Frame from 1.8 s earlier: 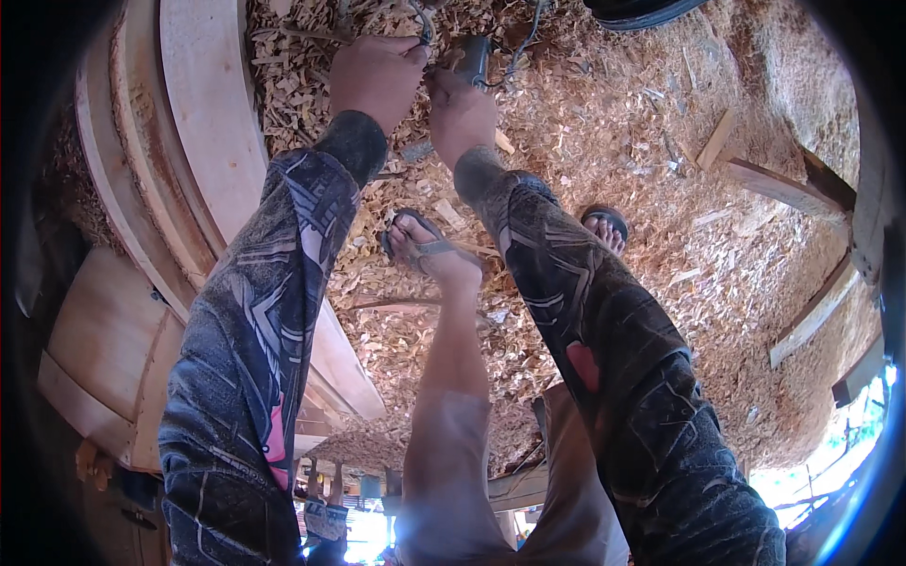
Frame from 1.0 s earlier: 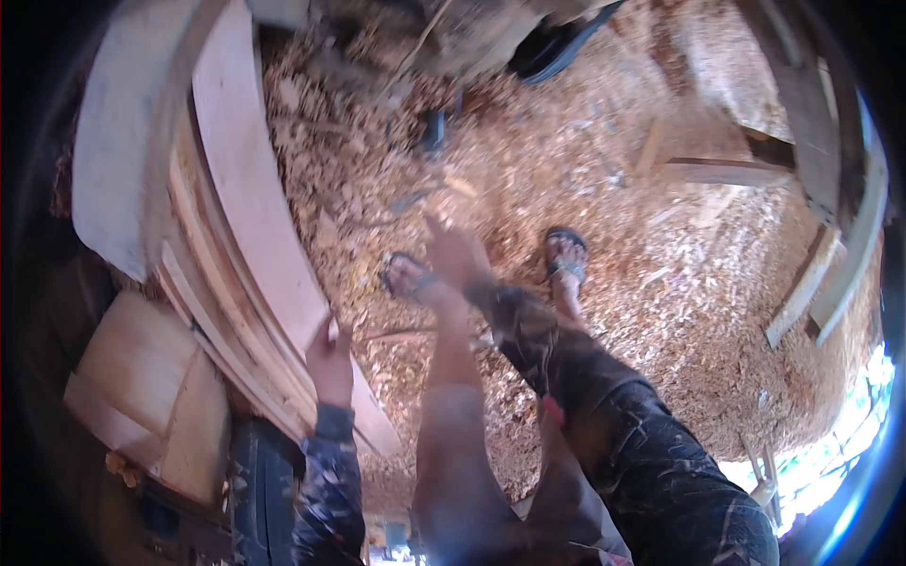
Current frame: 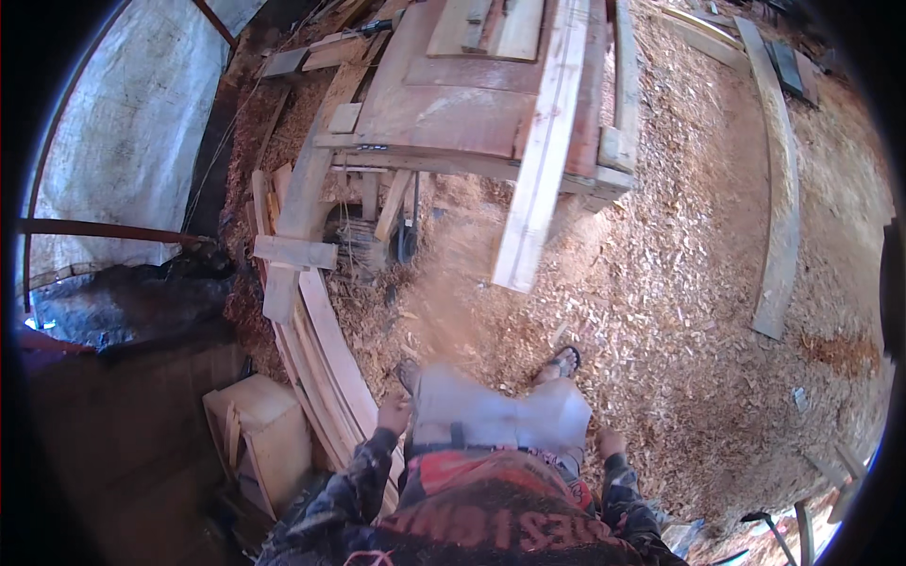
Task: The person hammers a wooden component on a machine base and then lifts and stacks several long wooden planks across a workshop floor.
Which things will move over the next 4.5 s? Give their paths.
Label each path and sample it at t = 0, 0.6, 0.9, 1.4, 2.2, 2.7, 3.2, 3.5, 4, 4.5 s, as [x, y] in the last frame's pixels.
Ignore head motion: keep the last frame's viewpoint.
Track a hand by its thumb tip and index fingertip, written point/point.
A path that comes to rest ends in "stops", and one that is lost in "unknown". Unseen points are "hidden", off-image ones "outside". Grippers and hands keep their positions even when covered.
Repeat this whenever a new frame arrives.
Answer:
left hand: [409, 405]/[403, 395] [633, 245]/[624, 246] [649, 129]/[643, 137] [682, 43]/[679, 50] outside outside outside outside outside outside
right hand: [597, 434]/[597, 437] [750, 335]/[746, 334] [764, 347]/[762, 348] [795, 81]/[792, 82] outside/[733, 3] unknown

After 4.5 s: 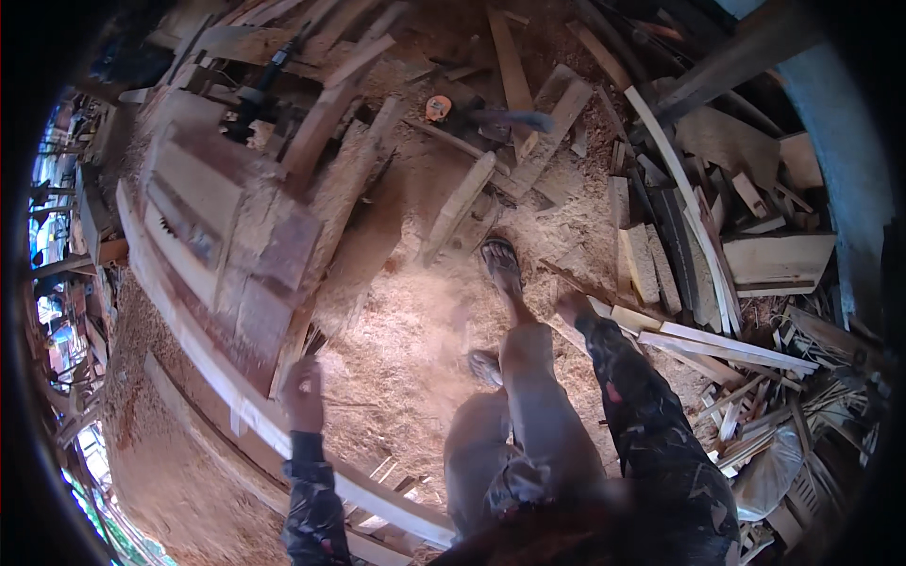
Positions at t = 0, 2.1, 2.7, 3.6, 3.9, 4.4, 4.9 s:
long pale wooden plank: [234, 389] [234, 389] [234, 389] [234, 389] [234, 389] [304, 365] [336, 369]
left hand: [315, 372]/[315, 363] [236, 151]/[226, 146] [234, 145]/[225, 146] [233, 145]/[224, 142] [228, 159]/[222, 158] [333, 470]/[331, 475] [386, 491]/[383, 488]
right hand: [556, 305]/[560, 307] [242, 69]/[248, 69] [240, 71]/[245, 71] [261, 12]/[258, 6] [304, 28]/[293, 24] [475, 402]/[476, 400] [384, 512]/[394, 491]

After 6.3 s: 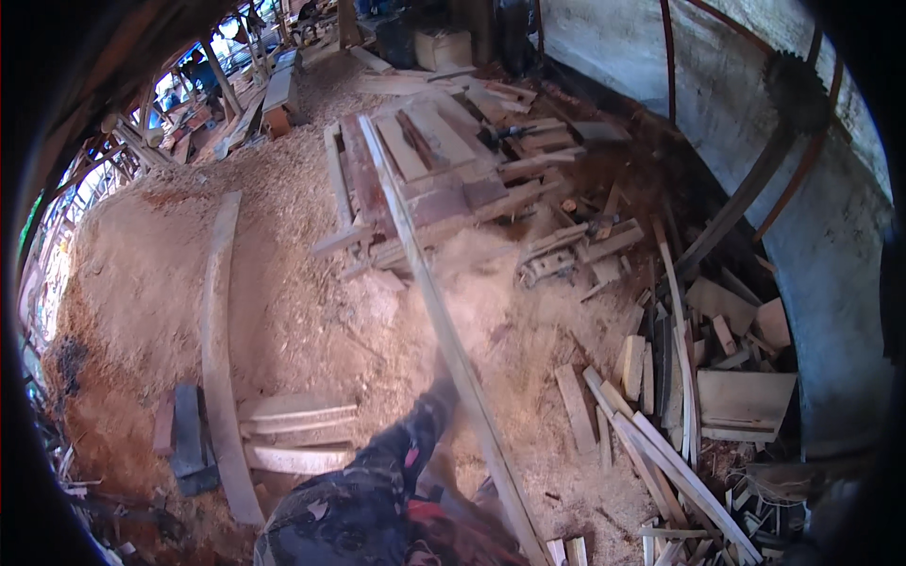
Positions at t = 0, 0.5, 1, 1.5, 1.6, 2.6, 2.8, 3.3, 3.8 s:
long pale wooden plank: [450, 347] [442, 288] [468, 305] [503, 320] [509, 322] [505, 324] [508, 314] [502, 293] [472, 247]
left hand: [438, 346]/[469, 357] [421, 308]/[461, 314] [489, 344]/[492, 330] [552, 373]/[552, 370] [559, 376]/[555, 371] [528, 339]/[490, 333] [529, 322]/[489, 316] [514, 290]/[477, 285] [473, 227]/[440, 222]
right hand: [564, 547]/[570, 533] [553, 563]/[583, 521] [623, 543]/[623, 557] [656, 554]/outside [657, 554]/outside [648, 549]/[646, 558] [643, 546]/[645, 545] [644, 504]/[637, 531] [612, 426]/[604, 457]

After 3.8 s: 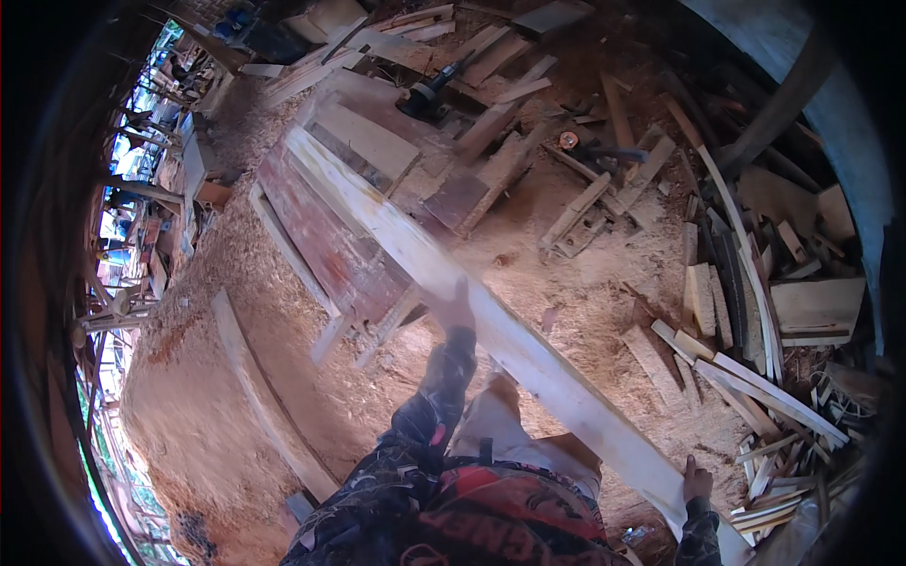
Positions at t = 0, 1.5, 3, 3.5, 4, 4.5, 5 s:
long pale wooden plank: [474, 311] [355, 204] [356, 210] [364, 204] [333, 180] [323, 178] [322, 166]
left hand: [463, 280]/[419, 288] [320, 159]/[296, 173] [368, 201]/[337, 213] [356, 187]/[328, 198] [313, 151]/[293, 161] [291, 144]/[280, 147] [361, 192]/[335, 201]
right hand: [693, 456]/[688, 478] [462, 282]/[487, 299] [472, 304]/[501, 309] [510, 341]/[541, 346] [406, 247]/[439, 255] [360, 200]/[391, 208] [372, 200]/[390, 194]

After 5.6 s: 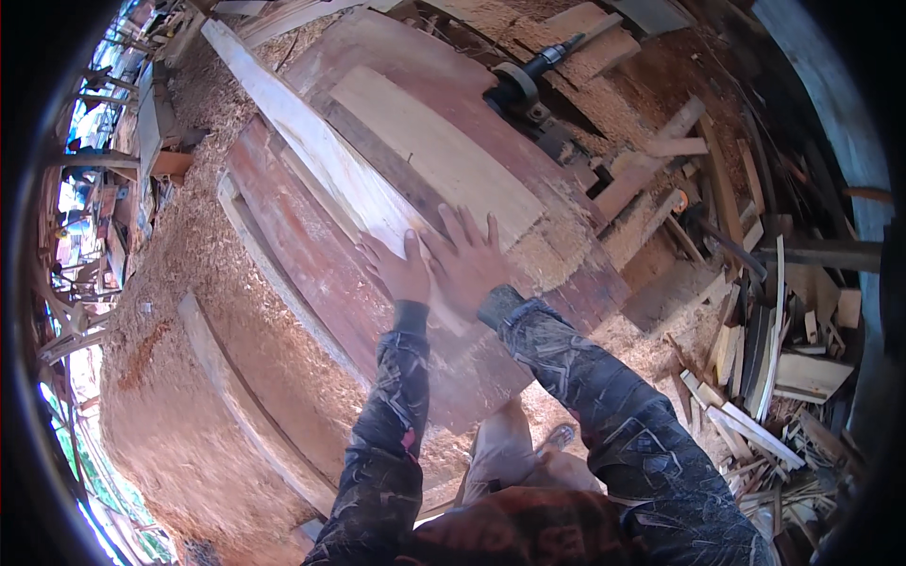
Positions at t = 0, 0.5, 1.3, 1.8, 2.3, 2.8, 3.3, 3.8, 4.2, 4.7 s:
long pale wooden plank: [340, 167] [265, 121] [261, 97] [208, 174] [275, 483] [445, 563] outside outside [488, 554] outside
thin wooden offcut strip: hidden hidden hidden hidden hidden hidden hidden [450, 442] [461, 430] [539, 480]
right hand: [436, 262]/[430, 229] [329, 156]/[324, 137] [298, 88]/[307, 67] [263, 190]/[272, 178] [444, 492]/[457, 477] [553, 533]/[560, 514] [549, 540]/[549, 524] [548, 543]/[552, 530] [559, 523]/[566, 512] [627, 564]/[631, 561]

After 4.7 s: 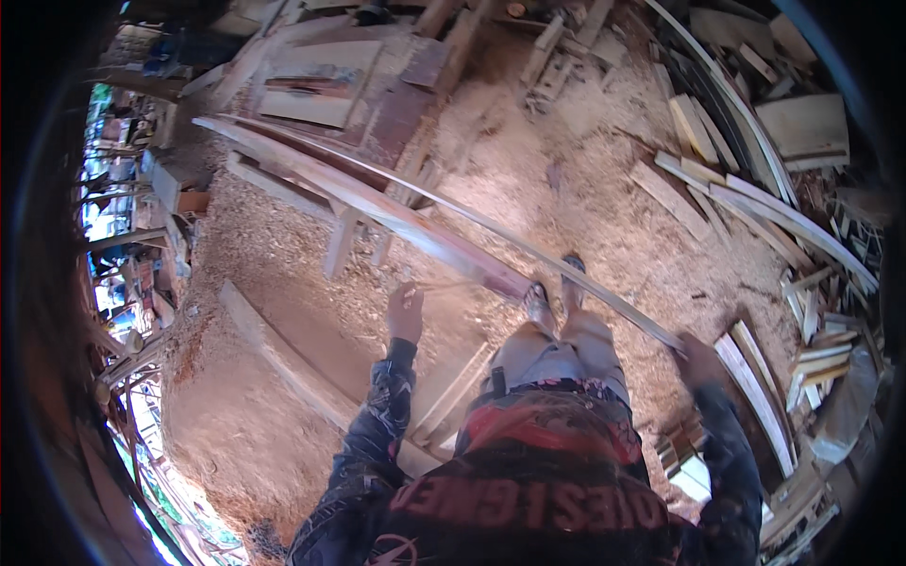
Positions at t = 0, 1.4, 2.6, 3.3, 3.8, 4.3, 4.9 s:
long pale wooden plank: [375, 207] [375, 207] [375, 207] [348, 192] [448, 226] [538, 265] [726, 433]
thin wooden offcut strip: [474, 216] [853, 275] [824, 225] stops
left hand: [421, 293]/[413, 283] [859, 306]/[868, 280] [532, 382]/[527, 377] [474, 417]/[472, 416] [425, 234]/[421, 201] [635, 334]/[637, 334] [570, 283]/[550, 274]
right hand: [674, 349]/[680, 343] [711, 447]/[710, 444] [694, 245]/[691, 240] [497, 268]/[495, 245] [704, 361]/[707, 347] [682, 387]/[680, 375] [716, 423]/[720, 402]

